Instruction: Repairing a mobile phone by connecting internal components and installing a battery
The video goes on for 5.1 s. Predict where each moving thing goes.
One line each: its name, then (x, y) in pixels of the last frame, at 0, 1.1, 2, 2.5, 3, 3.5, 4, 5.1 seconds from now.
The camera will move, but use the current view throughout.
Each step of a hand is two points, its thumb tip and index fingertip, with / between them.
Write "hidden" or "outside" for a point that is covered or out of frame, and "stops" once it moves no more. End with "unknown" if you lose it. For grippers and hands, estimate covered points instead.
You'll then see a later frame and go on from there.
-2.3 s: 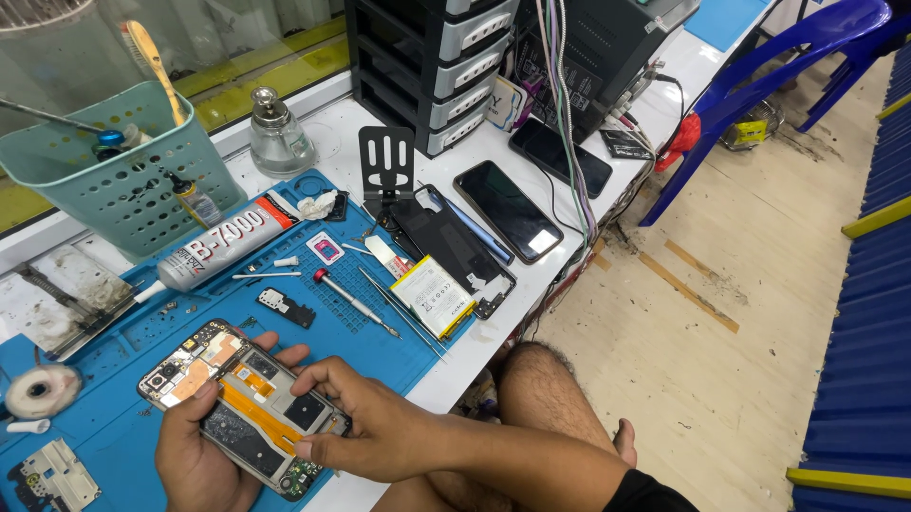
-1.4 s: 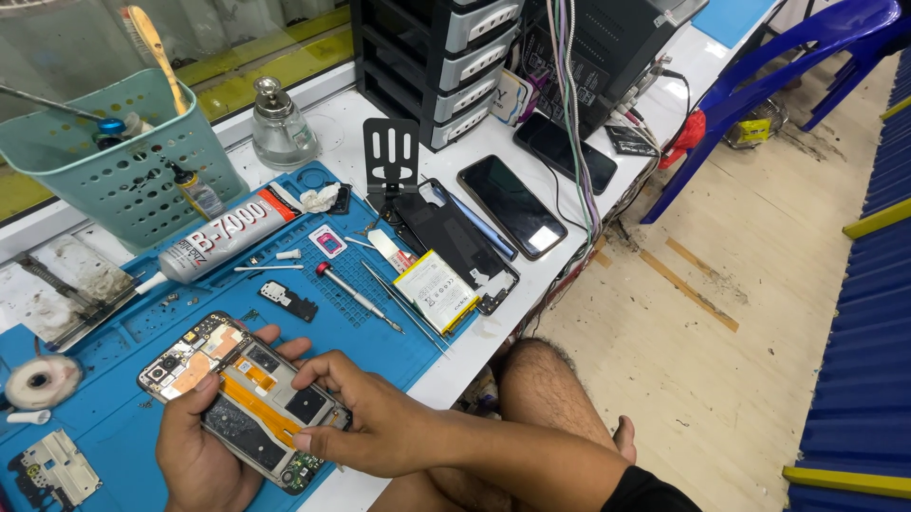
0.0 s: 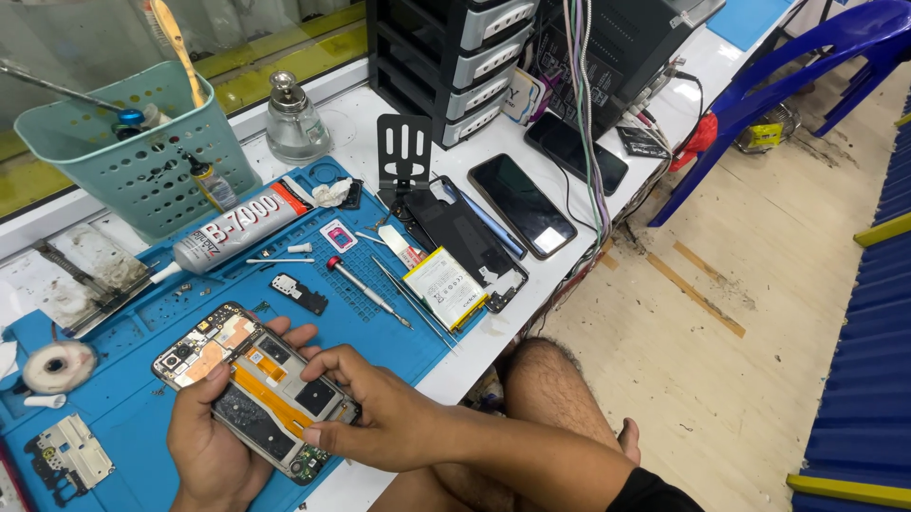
disassembled smartphone: (255, 393) (272, 391) (302, 418) (296, 410) (301, 403) (290, 399) (289, 394) (286, 360)
left hand: (218, 369)/(279, 324) (202, 355)/(303, 316) (241, 358)/(334, 340) (224, 354)/(323, 334) (228, 354)/(317, 324) (224, 348)/(320, 334) (230, 355)/(305, 325) (293, 388)/(279, 329)
right hand: (308, 432)/(308, 377) (349, 383)/(337, 330) (304, 378)/(307, 372) (325, 385)/(321, 385) (325, 395)/(319, 400) (305, 433)/(318, 383) (307, 491)/(322, 378) (323, 424)/(308, 358)

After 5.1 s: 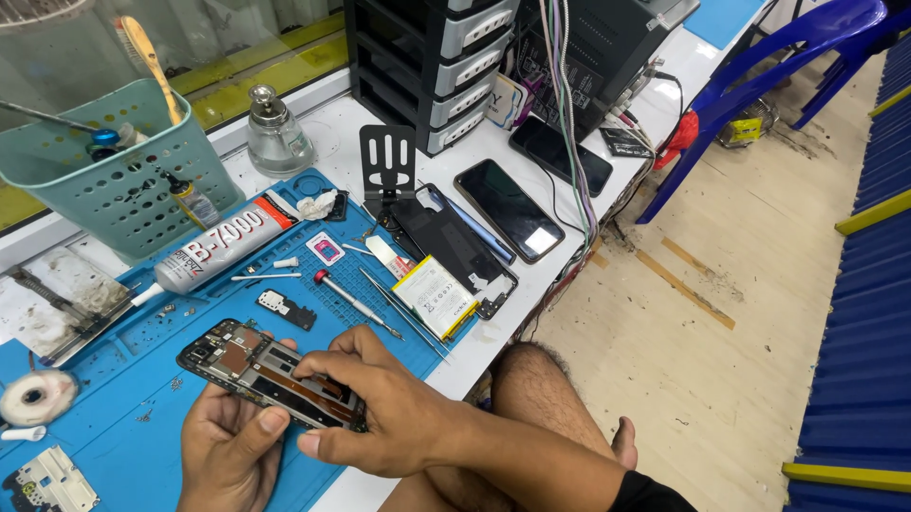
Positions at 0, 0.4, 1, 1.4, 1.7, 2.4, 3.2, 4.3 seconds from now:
disassembled smartphone: (270, 380) (272, 379) (263, 382) (239, 433) (191, 428) (203, 430) (210, 428) (193, 435)
left hand: (280, 408)/(264, 346) (281, 406)/(266, 345) (208, 415)/(239, 343) (78, 422)/(231, 334) (19, 442)/(161, 341) (108, 467)/(199, 351) (81, 460)/(225, 357) (67, 444)/(213, 349)
right hand: (309, 445)/(293, 377) (309, 444)/(293, 383) (310, 444)/(281, 390) (301, 416)/(281, 439) (312, 438)/(281, 396) (326, 450)/(299, 388) (323, 475)/(291, 400) (415, 293)/(402, 290)

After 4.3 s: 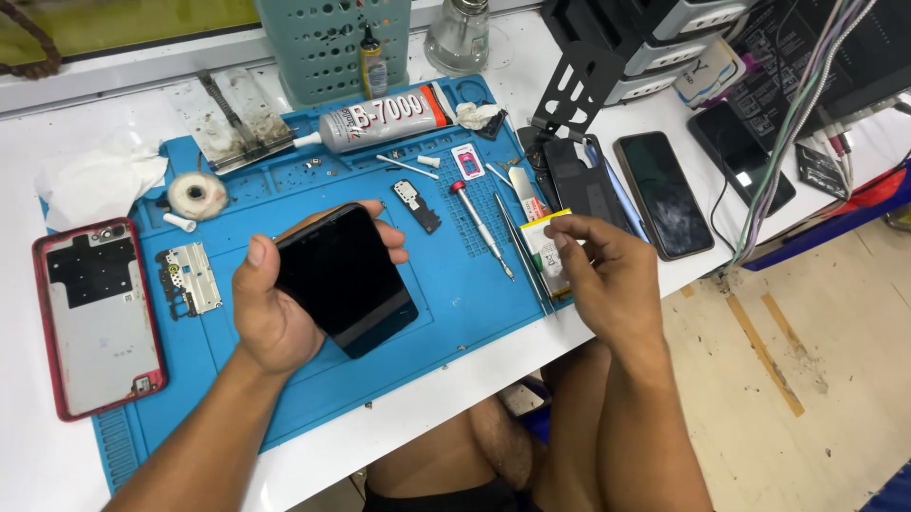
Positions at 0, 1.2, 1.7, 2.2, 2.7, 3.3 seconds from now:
disassembled smartphone: (343, 280) (209, 302) (338, 286) (379, 298) stops
small white and red flat strip: (528, 195) (528, 195) (528, 195) (528, 195) (511, 195) (506, 203)
left hand: (259, 239)/(374, 210) outside/(231, 193) (216, 258)/(366, 221) (372, 319)/(420, 236) (375, 313)/(412, 239) (365, 307)/(401, 235)
right hand: (561, 236)/(549, 229) (576, 233)/(575, 216) (601, 227)/(601, 212) (569, 211)/(553, 202) (548, 204)/(520, 197) (555, 205)/(549, 214)

